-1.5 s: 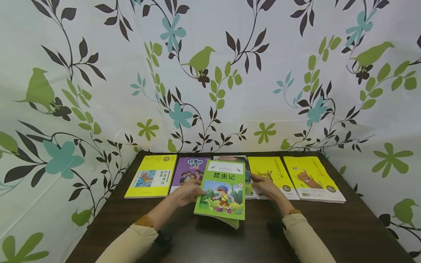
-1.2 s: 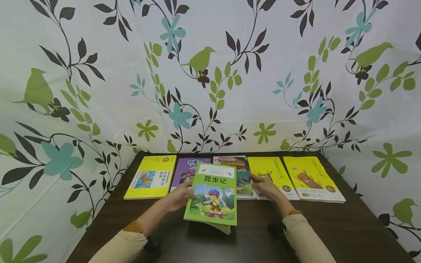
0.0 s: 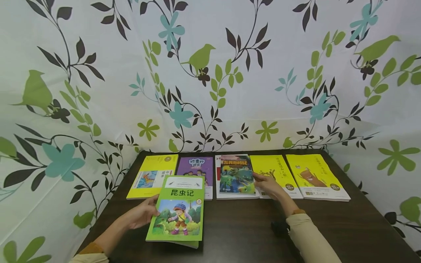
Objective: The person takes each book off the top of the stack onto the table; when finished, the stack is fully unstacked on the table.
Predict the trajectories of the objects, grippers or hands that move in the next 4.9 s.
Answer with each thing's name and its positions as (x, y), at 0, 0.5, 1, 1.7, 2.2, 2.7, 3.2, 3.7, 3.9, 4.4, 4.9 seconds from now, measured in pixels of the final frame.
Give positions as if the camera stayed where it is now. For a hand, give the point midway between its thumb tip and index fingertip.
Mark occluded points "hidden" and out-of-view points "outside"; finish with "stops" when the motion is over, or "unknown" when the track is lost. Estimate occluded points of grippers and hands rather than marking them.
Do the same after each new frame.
green book with cartoon child on cover: (178, 208) (169, 217) (160, 223) (148, 231) (141, 232) stops
left hand: (160, 207) (151, 215) (140, 220) (119, 236) (123, 209) (174, 177) (207, 175) (215, 171) (220, 178) (216, 178) (216, 175)

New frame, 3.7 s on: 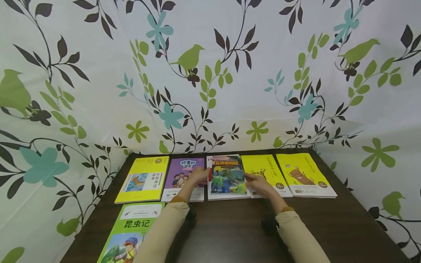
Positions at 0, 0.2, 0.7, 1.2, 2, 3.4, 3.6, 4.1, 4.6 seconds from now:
dark dinosaur adventure comic book: (228, 175) (228, 175) (223, 176) (223, 176) (228, 172) (195, 223) (191, 229) (188, 235) (188, 235)
left hand: (206, 172) (212, 179) (207, 179) (208, 176) (212, 171) (174, 223) (170, 235) (165, 237) unknown

